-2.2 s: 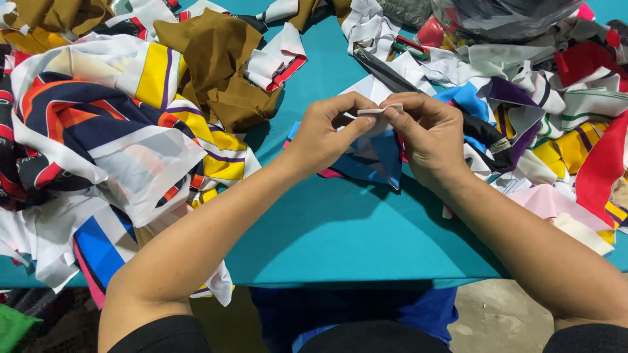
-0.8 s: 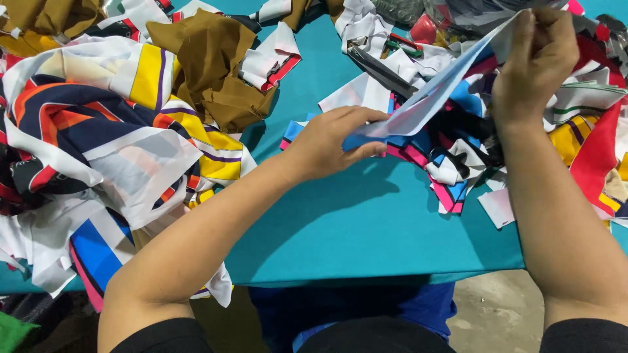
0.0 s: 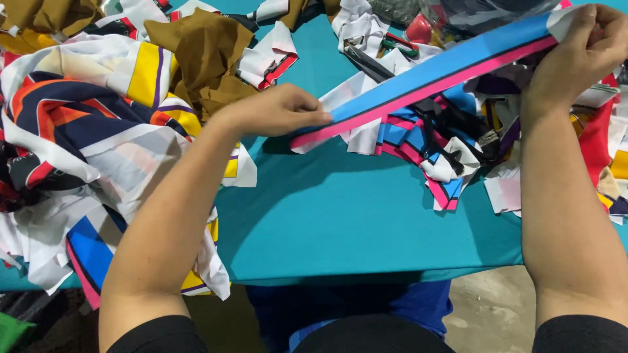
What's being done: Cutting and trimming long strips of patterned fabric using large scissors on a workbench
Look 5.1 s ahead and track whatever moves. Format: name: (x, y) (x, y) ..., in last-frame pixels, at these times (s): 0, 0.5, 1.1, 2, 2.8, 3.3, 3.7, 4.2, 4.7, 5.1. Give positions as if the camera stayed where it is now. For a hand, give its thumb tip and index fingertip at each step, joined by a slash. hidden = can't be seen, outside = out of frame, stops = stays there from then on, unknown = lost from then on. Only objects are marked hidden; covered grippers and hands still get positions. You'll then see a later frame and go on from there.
narrow blue and pink fabric strip: (432, 78) (400, 82) (396, 94) (409, 89) (351, 113) (369, 103) (344, 118) (350, 115) (347, 118) (343, 119)
left hand: (330, 120)/(313, 134) (280, 114)/(283, 106) (283, 127)/(290, 118) (291, 138)/(298, 112) (300, 95)/(296, 97) (294, 92)/(293, 99) (299, 101)/(298, 99) (301, 135)/(298, 126) (288, 141)/(280, 131) (284, 135)/(284, 132)
right hand: (593, 8)/(585, 12) (528, 28)/(522, 22) (531, 34)/(528, 39) (555, 9)/(552, 12) (366, 46)/(364, 50) (286, 130)/(290, 124) (397, 95)/(385, 56) (406, 108)/(400, 89) (407, 104)/(401, 87) (401, 94)/(407, 101)

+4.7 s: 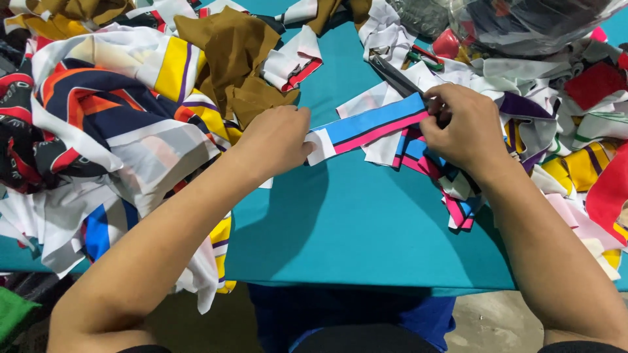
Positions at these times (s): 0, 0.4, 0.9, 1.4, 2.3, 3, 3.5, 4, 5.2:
narrow blue and pink fabric strip: (368, 126) (364, 127) (360, 127) (364, 127) (375, 133) (374, 144) (356, 154) (346, 154) (349, 156)
left hand: (308, 145)/(301, 134) (306, 139)/(305, 136) (297, 136)/(298, 130) (309, 144)/(312, 127) (329, 156)/(329, 161) (330, 161)/(318, 149) (329, 165)/(341, 157) (320, 163)/(323, 169) (315, 178)/(323, 173)
right hand: (430, 118)/(425, 100) (424, 107)/(429, 114) (418, 104)/(426, 113) (416, 100)/(416, 109) (429, 101)/(428, 112) (427, 108)/(427, 116) (379, 131)/(381, 139) (340, 167)/(341, 169) (384, 146)/(382, 118)

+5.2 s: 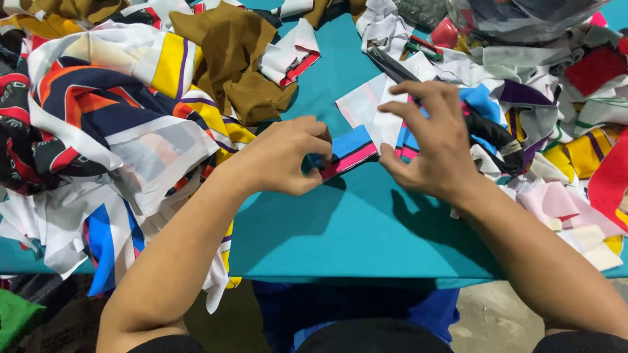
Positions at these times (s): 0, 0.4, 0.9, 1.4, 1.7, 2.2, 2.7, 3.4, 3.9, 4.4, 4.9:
narrow blue and pink fabric strip: (350, 151) (351, 150) (349, 152) (351, 152) (351, 152) (351, 153) (352, 153) (365, 151) (349, 160) stops
left hand: (317, 174)/(324, 168) (332, 170)/(333, 150) (341, 175)/(343, 147) (321, 175)/(336, 151) (314, 161)/(324, 163) (326, 162)/(331, 167) (317, 164)/(323, 170) (343, 161)/(364, 158) (337, 148)/(346, 147) (339, 151)/(347, 154) (348, 155)/(355, 148)
right hand: (385, 140)/(383, 111) (386, 137)/(388, 122) (367, 144)/(375, 151) (378, 147)/(380, 131) (378, 148)/(380, 138) (374, 143)/(364, 136) (383, 142)/(383, 145) (384, 143)/(384, 148) (363, 160)/(369, 156) (367, 155)/(375, 154) (362, 160)/(367, 153)

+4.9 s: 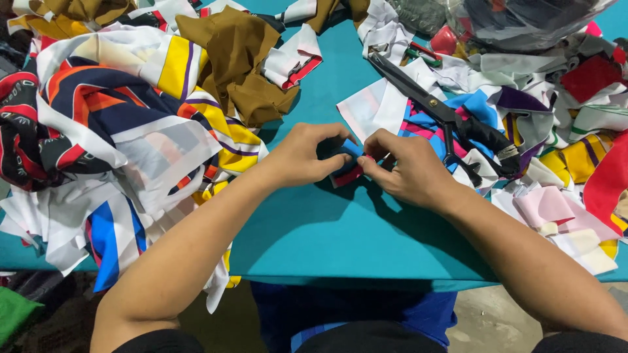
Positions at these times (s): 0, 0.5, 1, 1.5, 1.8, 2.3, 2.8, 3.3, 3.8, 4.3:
narrow blue and pink fabric strip: (347, 162) (355, 154) (357, 154) (355, 155) (353, 149) (361, 149) (358, 146) (359, 143) (356, 142) (366, 138)
left hand: (347, 155)/(354, 148) (353, 142)/(356, 134) (351, 145)/(353, 131) (349, 150)/(349, 128) (350, 145)/(349, 127) (361, 150)/(365, 134) (353, 146)/(359, 129) (347, 144)/(355, 136) (353, 146)/(352, 130) (369, 138)/(354, 150)
right hand: (361, 159)/(365, 153) (366, 143)/(357, 138) (370, 146)/(361, 129) (369, 145)/(358, 133) (372, 139)/(359, 122) (370, 129)/(371, 109) (357, 151)/(351, 128) (368, 146)/(359, 124) (366, 153)/(355, 128) (370, 149)/(369, 128)

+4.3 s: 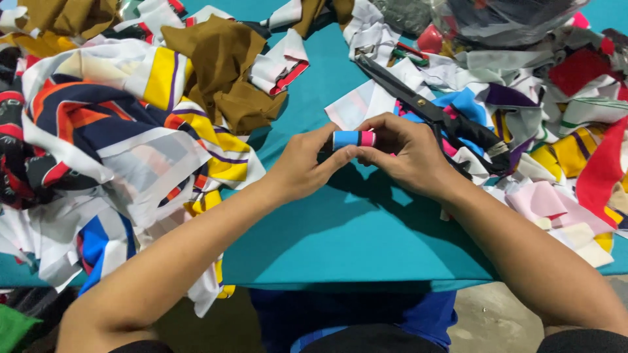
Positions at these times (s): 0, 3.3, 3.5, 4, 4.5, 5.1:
left hand: (354, 141)/(341, 153) (419, 120)/(411, 120) (438, 138)/(452, 117) (438, 182)/(463, 170) (443, 180)/(452, 177) (441, 181)/(451, 176)

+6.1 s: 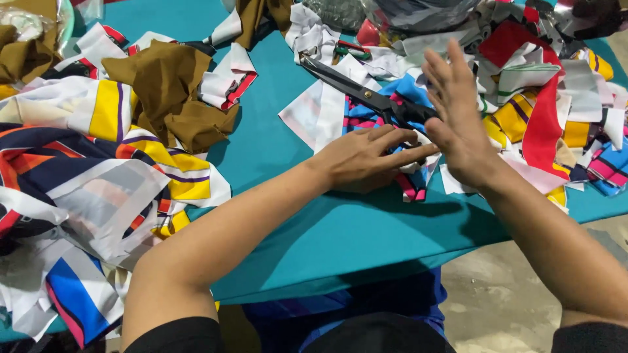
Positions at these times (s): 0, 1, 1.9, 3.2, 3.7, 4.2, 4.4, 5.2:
large black scissors: (376, 100) (375, 100) (400, 57) stops
wide blue and pink striped fabric panel: (356, 118) (356, 118) (367, 131) (285, 97) (272, 109) (253, 99) stops
left hand: (402, 164)/(430, 149) (367, 116)/(361, 111) (384, 135)/(381, 104) (249, 64)/(242, 49) (279, 141)/(280, 105) (317, 160)/(316, 133) (317, 160)/(317, 132) (317, 165)/(322, 147)
right hand: (428, 121)/(448, 44) (401, 155)/(395, 108) (385, 88)/(388, 50) (350, 136)/(342, 98) (358, 120)/(357, 81) (379, 124)/(367, 85) (373, 116)/(357, 79) (435, 85)/(440, 43)

